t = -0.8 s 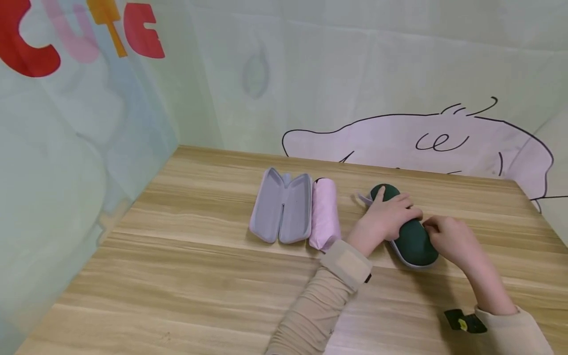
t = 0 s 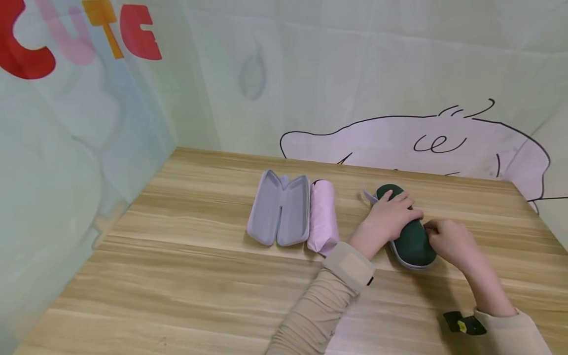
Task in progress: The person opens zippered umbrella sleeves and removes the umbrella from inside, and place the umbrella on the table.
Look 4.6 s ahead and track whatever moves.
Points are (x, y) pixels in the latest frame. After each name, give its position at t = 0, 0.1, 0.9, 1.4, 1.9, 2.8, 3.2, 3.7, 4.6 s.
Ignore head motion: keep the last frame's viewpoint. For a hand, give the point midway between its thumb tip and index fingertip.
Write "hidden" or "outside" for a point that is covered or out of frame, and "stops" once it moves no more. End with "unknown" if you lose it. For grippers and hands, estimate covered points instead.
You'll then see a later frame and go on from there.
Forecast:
left hand: (399, 221) (399, 219) (408, 216) (410, 219) (411, 216) (407, 209) (405, 208) (397, 206) (386, 205)

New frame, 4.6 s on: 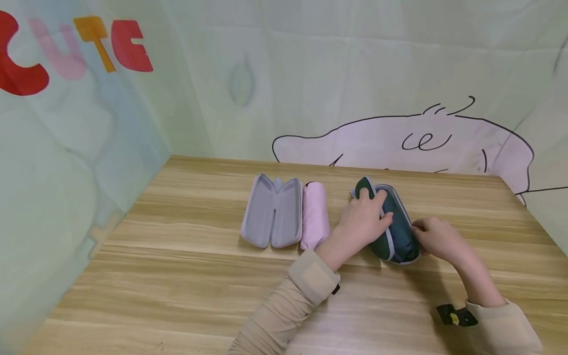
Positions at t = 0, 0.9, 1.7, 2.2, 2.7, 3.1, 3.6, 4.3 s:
dark green zippered umbrella case: (386, 222) (383, 223) (377, 225) stops
dark teal folded umbrella: (398, 225) (398, 225) (391, 226) (386, 226) (381, 223) (383, 220) (386, 217) (387, 215)
left hand: (375, 203) (366, 205) (354, 207) (350, 207) (347, 207) stops
right hand: (398, 230) (388, 216) (378, 224) (374, 231) (373, 236) (372, 235) (373, 233) (371, 225)

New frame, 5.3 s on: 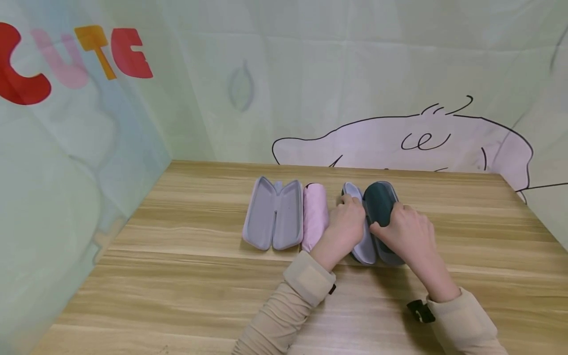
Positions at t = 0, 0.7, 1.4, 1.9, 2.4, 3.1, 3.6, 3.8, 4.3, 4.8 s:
dark green zippered umbrella case: (374, 225) (379, 236) (376, 230) stops
dark teal folded umbrella: (388, 219) (388, 210) (395, 205) (401, 204) (410, 204) (421, 206) (424, 211) (425, 212) (424, 217) (425, 219)
right hand: (372, 223) (376, 216) (385, 210) (391, 207) (400, 206) (410, 207) (412, 211) (414, 212) (414, 216) (415, 218)

